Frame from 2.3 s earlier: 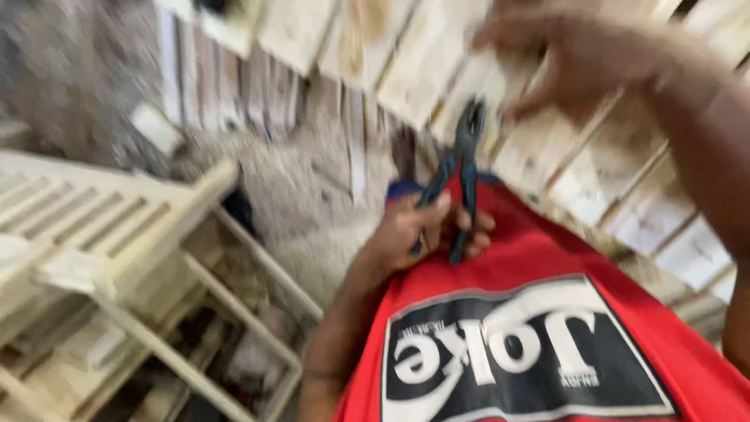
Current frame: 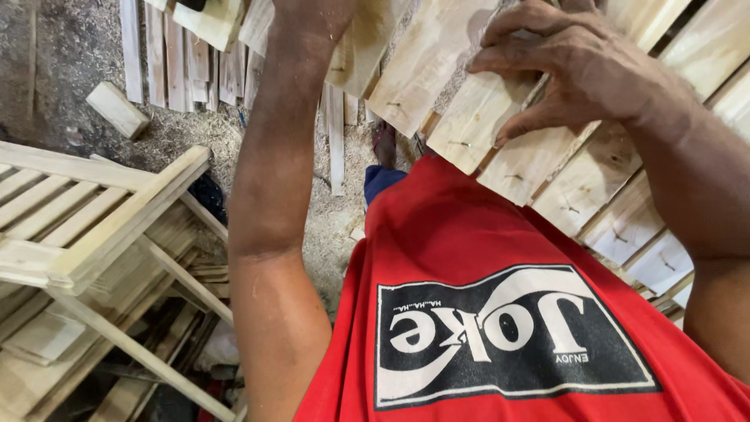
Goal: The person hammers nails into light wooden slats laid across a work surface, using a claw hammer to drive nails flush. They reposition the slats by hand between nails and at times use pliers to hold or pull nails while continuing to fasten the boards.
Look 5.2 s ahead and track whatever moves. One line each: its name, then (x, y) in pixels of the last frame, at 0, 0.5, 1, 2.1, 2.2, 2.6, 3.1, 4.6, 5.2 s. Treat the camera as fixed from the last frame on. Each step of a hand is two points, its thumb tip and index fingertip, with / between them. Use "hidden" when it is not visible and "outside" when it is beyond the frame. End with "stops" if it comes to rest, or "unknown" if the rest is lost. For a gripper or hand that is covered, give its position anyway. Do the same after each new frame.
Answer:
claw hammer with dark handle: hidden hidden hidden (447, 168) (444, 162) (439, 202) (428, 178) outside outside
right hand: (504, 143)/(478, 65) (513, 143)/(484, 66) (505, 146)/(482, 72) (509, 136)/(486, 68) (510, 133)/(487, 65) (506, 130)/(483, 64) (482, 114)/(458, 54) (474, 109)/(454, 27) (465, 99)/(444, 12)

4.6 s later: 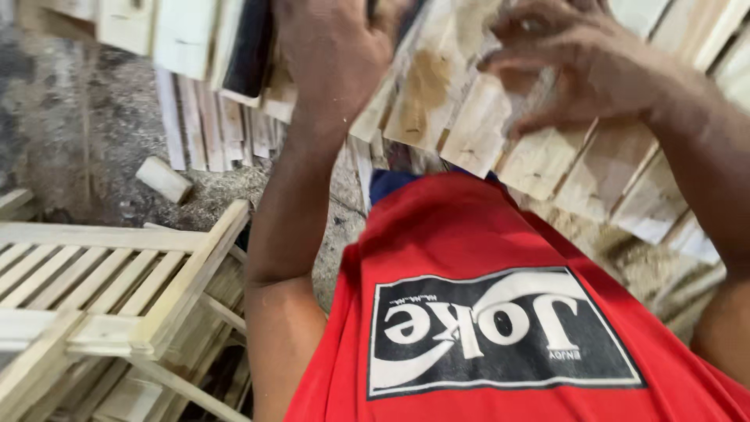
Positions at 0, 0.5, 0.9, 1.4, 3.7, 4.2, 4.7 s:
pliers with blue-black handles: (401, 16) (357, 22) (443, 200) (448, 180) hidden hidden hidden
claw hammer with dark handle: (250, 47) (250, 47) (250, 47) (250, 47) hidden hidden (243, 133)
left hand: (379, 8)/outside (369, 72)/(360, 69) (423, 246)/(433, 242) (428, 215)/(445, 225) unknown
right hand: (516, 139)/(485, 66) (502, 129)/(469, 52) (499, 128)/(469, 50) (497, 138)/(465, 65) (502, 138)/(456, 78) (505, 134)/(457, 76) (507, 133)/(461, 76)

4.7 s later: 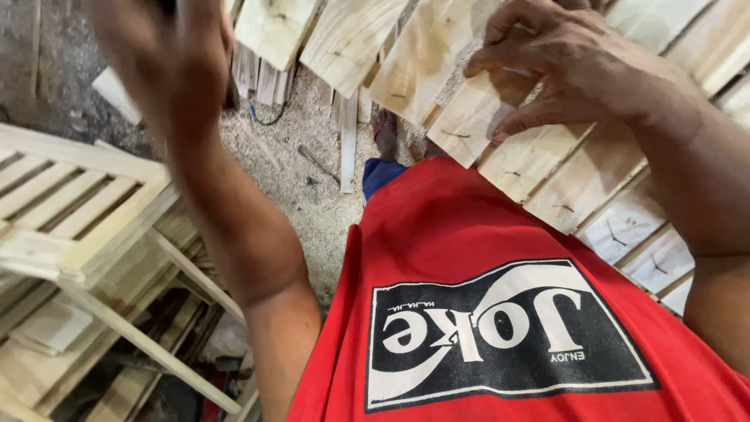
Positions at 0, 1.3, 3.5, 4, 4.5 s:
pliers with blue-black handles: hidden hidden hidden (389, 166) (411, 146)
claw hammer with dark handle: (229, 84) (379, 138) outside stops
left hand: outside (384, 185)/(360, 182) outside (359, 214)/(373, 207) (383, 177)/(394, 194)
right hand: (504, 141)/(473, 71) (495, 129)/(466, 61) (501, 104)/(502, 20) (478, 95)/outside (468, 100)/(448, 13)

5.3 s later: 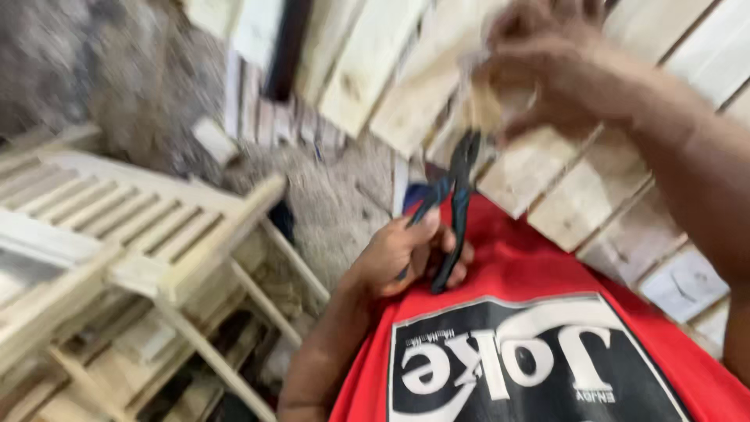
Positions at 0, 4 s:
pliers with blue-black handles: (455, 191) (324, 19)

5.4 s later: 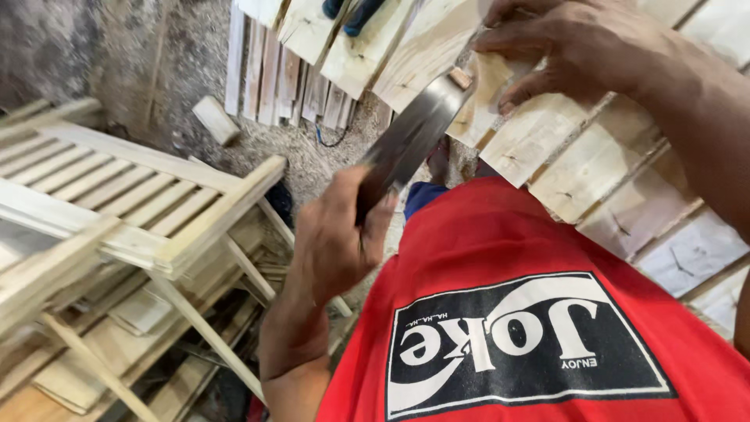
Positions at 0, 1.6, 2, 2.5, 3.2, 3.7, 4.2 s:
pliers with blue-black handles: (354, 11) (354, 11) outside (361, 135) (386, 140) (395, 125) (401, 123)
claw hammer with dark handle: (408, 141) outside stops
left hand: (392, 198)/(378, 171) outside outside (320, 198)/(342, 189) (349, 204)/(373, 193) (362, 159)/(366, 187) (370, 160)/(384, 189)
right hand: (502, 110)/(477, 45) (499, 43)/outside (474, 61)/outside (456, 85)/outside (452, 76)/outside (449, 88)/(430, 3) (449, 84)/(433, 7)

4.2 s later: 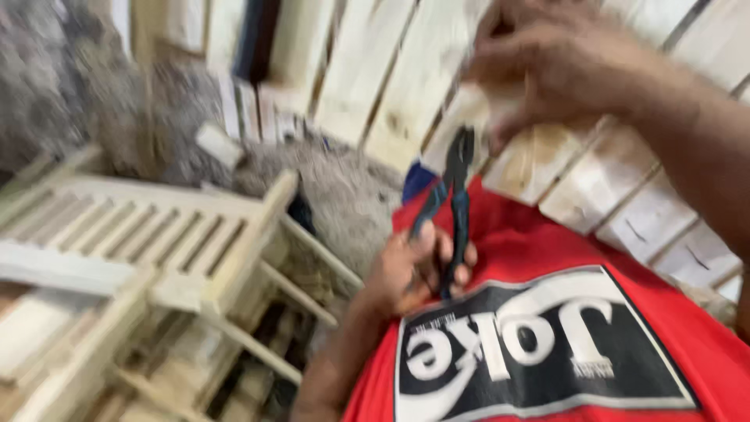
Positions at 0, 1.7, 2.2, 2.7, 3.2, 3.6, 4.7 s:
claw hammer with dark handle: (258, 38) hidden hidden (256, 156) (263, 171) (370, 184) (438, 171)
right hand: (495, 148)/(470, 74) (507, 140)/(469, 68) (513, 137)/(473, 65) (510, 140)/(471, 70) (506, 137)/(471, 68) (509, 133)/(479, 67) (503, 119)/(470, 62)

